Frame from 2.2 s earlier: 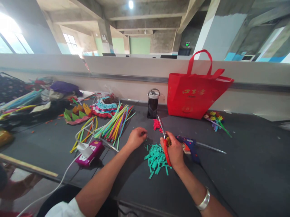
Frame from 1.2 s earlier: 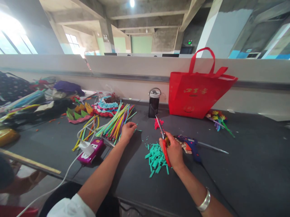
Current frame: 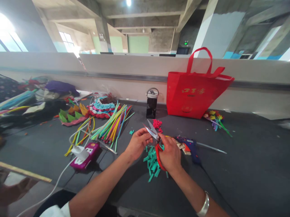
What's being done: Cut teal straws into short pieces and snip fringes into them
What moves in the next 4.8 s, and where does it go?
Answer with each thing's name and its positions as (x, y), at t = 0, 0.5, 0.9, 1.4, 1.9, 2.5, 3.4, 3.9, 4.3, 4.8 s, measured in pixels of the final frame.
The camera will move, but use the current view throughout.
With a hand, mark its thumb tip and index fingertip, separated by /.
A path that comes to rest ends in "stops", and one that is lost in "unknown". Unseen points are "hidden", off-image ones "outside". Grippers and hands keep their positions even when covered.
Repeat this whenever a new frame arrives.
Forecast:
red-handled scissors: (158, 140) (158, 140) (158, 140) (158, 140) (157, 140) (162, 139) (167, 140) (167, 139) (166, 140) (156, 144)
short teal straw piece: (151, 136) (152, 137) (152, 137) (152, 137) (152, 137) (147, 128) (157, 140) (159, 142) (155, 136) (150, 132)
left hand: (152, 135)/(151, 133) (154, 137)/(152, 133) (153, 136)/(150, 133) (153, 136)/(151, 133) (154, 136)/(151, 134) (148, 132)/(147, 129) (157, 143)/(156, 139) (160, 145)/(158, 144) (155, 139)/(155, 139) (152, 135)/(151, 136)

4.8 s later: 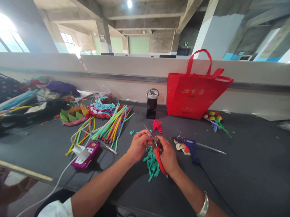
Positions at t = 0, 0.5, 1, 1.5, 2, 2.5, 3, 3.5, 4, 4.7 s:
red-handled scissors: (156, 144) (157, 144) (157, 144) (157, 144) (158, 143) (166, 139) (165, 139) (161, 141) (163, 140) (169, 139)
left hand: (152, 135)/(151, 137) (152, 135)/(152, 136) (153, 136)/(152, 137) (153, 136)/(152, 137) (152, 136)/(152, 137) (138, 134)/(141, 130) (145, 149)/(148, 151) (154, 147)/(152, 146) stops
right hand: (157, 147)/(155, 138) (158, 148)/(154, 140) (157, 148)/(154, 140) (158, 148)/(154, 141) (159, 146)/(156, 139) (163, 141)/(163, 135) (162, 141)/(162, 136) (157, 144)/(157, 136) (159, 142)/(159, 135) (163, 140)/(163, 133)

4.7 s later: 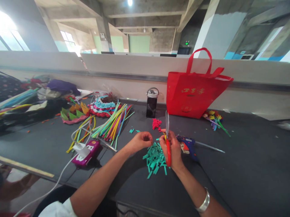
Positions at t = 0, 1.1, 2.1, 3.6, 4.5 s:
red-handled scissors: (168, 137) (162, 139) (157, 140) (166, 139) (157, 141)
short teal straw piece: (154, 142) (149, 128) (150, 133) (157, 140) (149, 129)
left hand: (152, 144)/(152, 143) (150, 133)/(149, 132) (151, 133)/(150, 132) (156, 141)/(156, 143) (150, 133)/(148, 133)
right hand: (162, 139)/(162, 131) (158, 141)/(160, 132) (159, 145)/(156, 136) (160, 140)/(161, 133) (158, 144)/(157, 134)

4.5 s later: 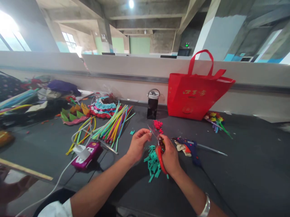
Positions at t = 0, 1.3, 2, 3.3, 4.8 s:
red-handled scissors: (159, 143) (158, 144) (157, 144) (168, 140) (159, 143)
short teal straw piece: (151, 131) (151, 134) (152, 134) (159, 144) (152, 135)
left hand: (151, 135)/(150, 135) (153, 136)/(151, 136) (152, 135)/(152, 135) (161, 148)/(159, 148) (153, 136)/(152, 137)

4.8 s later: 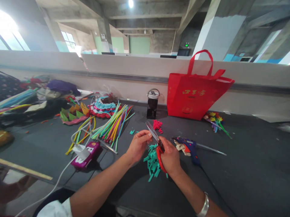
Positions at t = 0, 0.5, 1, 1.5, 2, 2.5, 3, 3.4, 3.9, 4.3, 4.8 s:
red-handled scissors: (159, 143) (161, 141) (164, 139) (163, 138) (162, 141) (165, 142) (168, 138) (157, 143) (157, 144) (157, 144) (162, 141)
short teal straw piece: (152, 134) (147, 129) hidden hidden hidden hidden hidden hidden hidden hidden hidden
short teal straw piece: hidden hidden hidden hidden (152, 135) (156, 143) (152, 132) (151, 135) (152, 135) (152, 135) (151, 131)
left hand: (152, 136)/(152, 136) (147, 132)/(147, 135) (138, 134)/(139, 131) (148, 151)/(148, 152) (150, 140)/(151, 141) (156, 147)/(156, 147) (152, 137)/(152, 137) stops
right hand: (162, 147)/(157, 140) (161, 144)/(159, 138) (163, 141)/(162, 136) (162, 141)/(162, 133) (160, 142)/(160, 134) (160, 143)/(160, 135) (164, 140)/(165, 133) (159, 148)/(156, 138) (159, 148)/(155, 139) (158, 148)/(155, 140) (160, 144)/(159, 138)

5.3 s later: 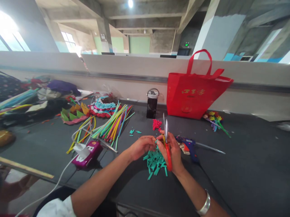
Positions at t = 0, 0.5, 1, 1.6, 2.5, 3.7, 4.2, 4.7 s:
red-handled scissors: (166, 140) (168, 139) (166, 138) (160, 142) (155, 145) (155, 145) (156, 144) (164, 140)
short teal straw piece: (156, 140) (158, 143) (158, 142) (150, 131) (149, 133) (150, 133) (150, 131) (154, 138)
left hand: (155, 143)/(155, 144) (157, 144)/(157, 144) (156, 145)/(157, 145) (150, 136)/(150, 136) (152, 135)/(150, 136) (152, 134)/(151, 136) (151, 134)/(150, 136) (154, 141)/(154, 142)
right hand: (159, 142)/(161, 134) (161, 140)/(162, 133) (161, 141)/(162, 133) (157, 143)/(159, 135) (156, 148)/(154, 139) (156, 148)/(153, 140) (156, 147)/(153, 143) (159, 142)/(160, 134)

